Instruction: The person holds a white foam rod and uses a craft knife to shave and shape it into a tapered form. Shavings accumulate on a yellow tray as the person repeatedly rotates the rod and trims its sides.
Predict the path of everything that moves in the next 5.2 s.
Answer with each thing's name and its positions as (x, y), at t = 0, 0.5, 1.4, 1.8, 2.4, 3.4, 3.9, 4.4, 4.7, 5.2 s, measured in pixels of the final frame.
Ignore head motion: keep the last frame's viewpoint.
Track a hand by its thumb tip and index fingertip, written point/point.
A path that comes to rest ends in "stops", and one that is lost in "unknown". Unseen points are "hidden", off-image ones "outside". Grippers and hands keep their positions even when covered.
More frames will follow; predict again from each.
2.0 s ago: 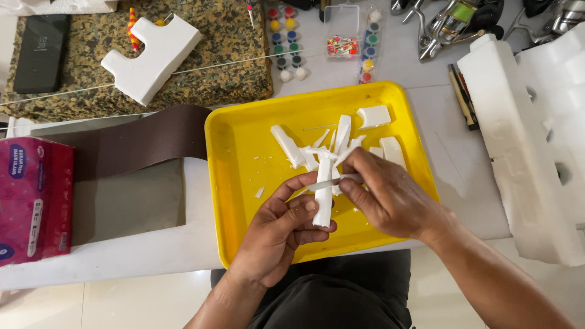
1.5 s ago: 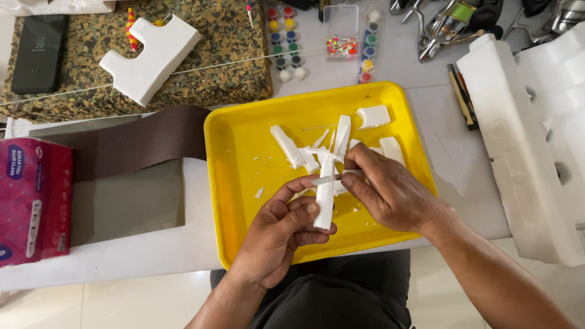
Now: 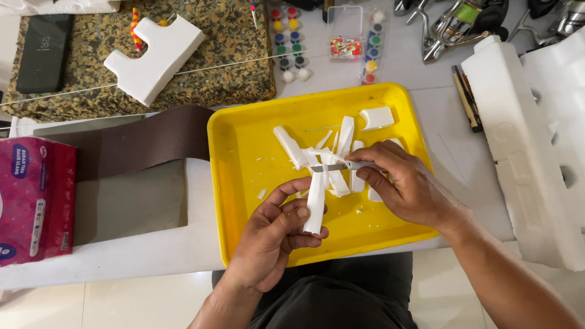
white foam rod: (315, 201) (318, 195) (320, 190) (319, 189) (316, 188) (322, 190) (324, 196) (325, 199) (323, 202) (317, 204)
craft knife with white and red handle: (351, 165) (356, 159) (337, 219) (335, 216) (340, 201) (342, 187) (344, 176) (340, 177) (346, 171) (347, 170)
left hand: (306, 210)/(310, 185) (303, 206)/(310, 183) (311, 202)/(315, 182) (308, 201)/(313, 182) (307, 200)/(312, 180) (313, 204)/(317, 181) (314, 207)/(317, 185) (317, 210)/(319, 177) (313, 212)/(315, 184) (306, 214)/(313, 184)
right hand: (361, 173)/(349, 156) (354, 181)/(333, 156) (337, 225)/(343, 217) (335, 222)/(343, 217) (341, 205)/(345, 202) (345, 191)/(351, 191) (344, 182)/(351, 182) (338, 184)/(344, 181) (345, 178)/(352, 179) (348, 176)/(354, 176)

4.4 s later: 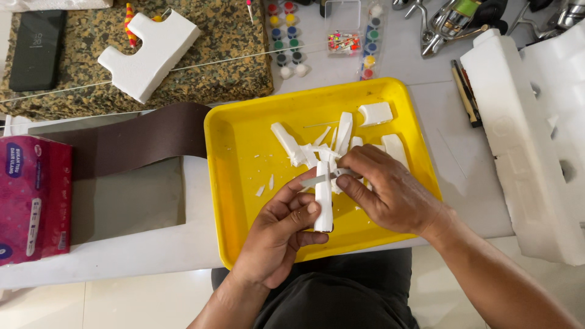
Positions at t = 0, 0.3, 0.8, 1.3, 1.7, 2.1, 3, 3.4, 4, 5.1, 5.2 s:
craft knife with white and red handle: (338, 174) (344, 168) (346, 166) (355, 151) (350, 148) (338, 215) (349, 183) (337, 200) (347, 180) (346, 170) (347, 166)
right hand: (336, 181)/(342, 177) (344, 174)/(351, 176) (346, 173)/(353, 173) (344, 169)/(326, 149) (335, 167)/(322, 154) (336, 223)/(347, 216) (348, 189)/(355, 189) (336, 207)/(346, 205) (345, 184)/(358, 186) (344, 176)/(355, 182) (347, 172)/(357, 179)

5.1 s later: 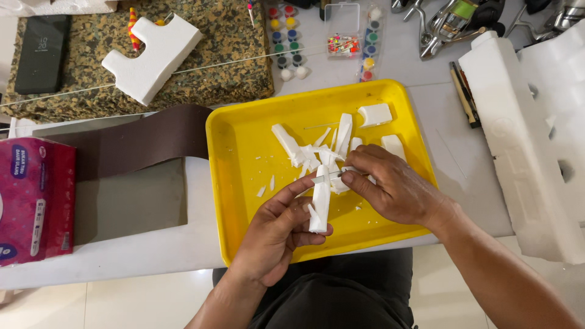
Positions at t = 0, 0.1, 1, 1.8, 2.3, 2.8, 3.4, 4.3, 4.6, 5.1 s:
white foam rod: (321, 198) (319, 200) (303, 181) (321, 201) (324, 203) (320, 205) (315, 194) stops
craft knife with white and red handle: (346, 171) (347, 167) (353, 162) (338, 187) (342, 173) (346, 164) (354, 159) (337, 207) (338, 198) (339, 193)
left hand: (312, 207)/(317, 180) (310, 208)/(316, 181) (304, 195)/(299, 165) (314, 213)/(320, 180) (317, 215)/(320, 183) (315, 216)/(318, 180) (306, 203)/(307, 174) (313, 206)/(318, 178) (312, 210)/(317, 180) (311, 210)/(314, 178)
right hand: (343, 176)/(354, 183) (347, 173)/(357, 180) (331, 191)/(322, 149) (337, 192)/(347, 192) (343, 178)/(351, 180) (347, 168)/(354, 174) (344, 180)/(335, 169) (333, 212)/(345, 208) (336, 202)/(350, 200) (338, 199)/(350, 203)

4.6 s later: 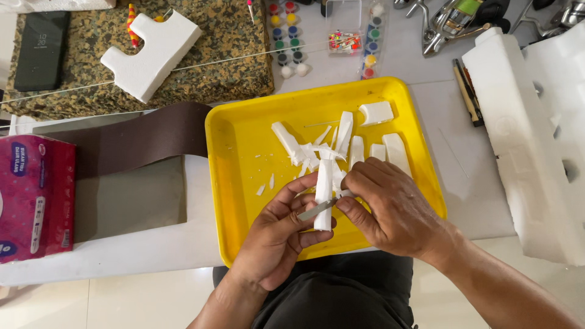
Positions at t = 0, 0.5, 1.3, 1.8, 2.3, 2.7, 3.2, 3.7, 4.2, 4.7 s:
craft knife with white and red handle: (339, 197) (339, 193) (344, 177) (339, 176) (338, 175) (340, 169) (346, 160) (334, 199) (334, 188) (340, 171)
right hand: (337, 201)/(351, 199) (338, 198)/(351, 202) (345, 180)/(355, 185) (339, 178)/(349, 183) (339, 179)/(349, 183) (341, 172)/(352, 177) (352, 164)/(353, 182) (331, 203)/(344, 202) (332, 192)/(348, 195) (340, 174)/(351, 179)

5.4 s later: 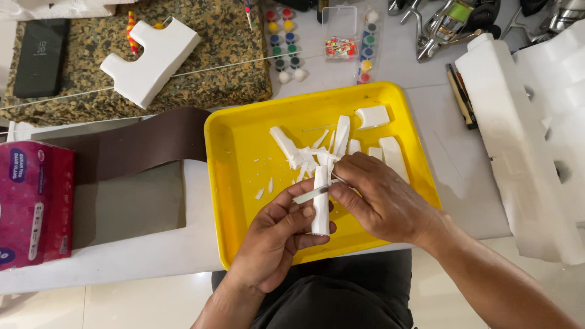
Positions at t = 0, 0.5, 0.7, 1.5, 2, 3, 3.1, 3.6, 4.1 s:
white foam rod: (321, 200) (319, 201) (319, 199) (324, 203) (311, 192) (265, 176) stops
craft knife with white and red handle: (332, 186) (341, 168) (335, 171) (347, 151) (360, 182) (304, 189) (300, 192) (289, 188) (286, 185)
left hand: (311, 212)/(316, 187) (308, 209)/(314, 187) (309, 207)/(316, 182) (317, 209)/(323, 191) (308, 198)/(292, 159) (269, 182)/(258, 177) (268, 181)/(261, 177) (269, 178)/(260, 179) (270, 178)/(258, 180)
right hand: (330, 189)/(344, 195) (342, 170)/(352, 177) (335, 175)/(348, 181) (328, 172)/(323, 173) (340, 211)/(335, 181) (310, 210)/(306, 178) (309, 213)/(303, 188) (305, 212)/(291, 184) (301, 208)/(288, 183)

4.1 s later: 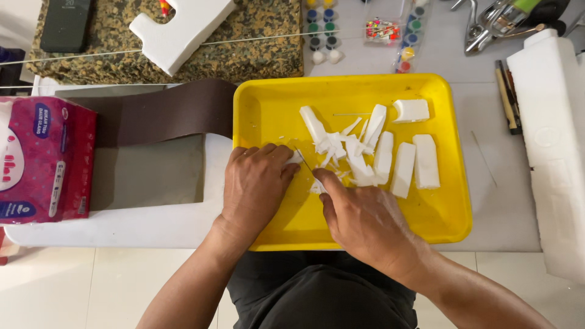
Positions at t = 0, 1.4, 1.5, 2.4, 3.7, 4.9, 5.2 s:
white foam rod: (293, 158) (296, 156) (296, 157) (341, 172) (336, 180) (343, 190) (348, 191)
craft knife with white and red handle: (313, 174) (309, 170) (311, 174) (401, 155) (380, 184) (374, 189) (373, 189)
left hand: (296, 165)/(283, 166) (297, 161)/(287, 161) (297, 162)/(288, 160) (343, 182)/(349, 159) (344, 192)/(331, 173) (348, 204)/(341, 183) (352, 207)/(347, 184)
right hand: (326, 200)/(315, 172) (316, 184)/(315, 179) (318, 188)/(317, 181) (398, 171)/(385, 168) (391, 191)/(371, 178) (379, 197)/(373, 178) (378, 198)/(372, 178)

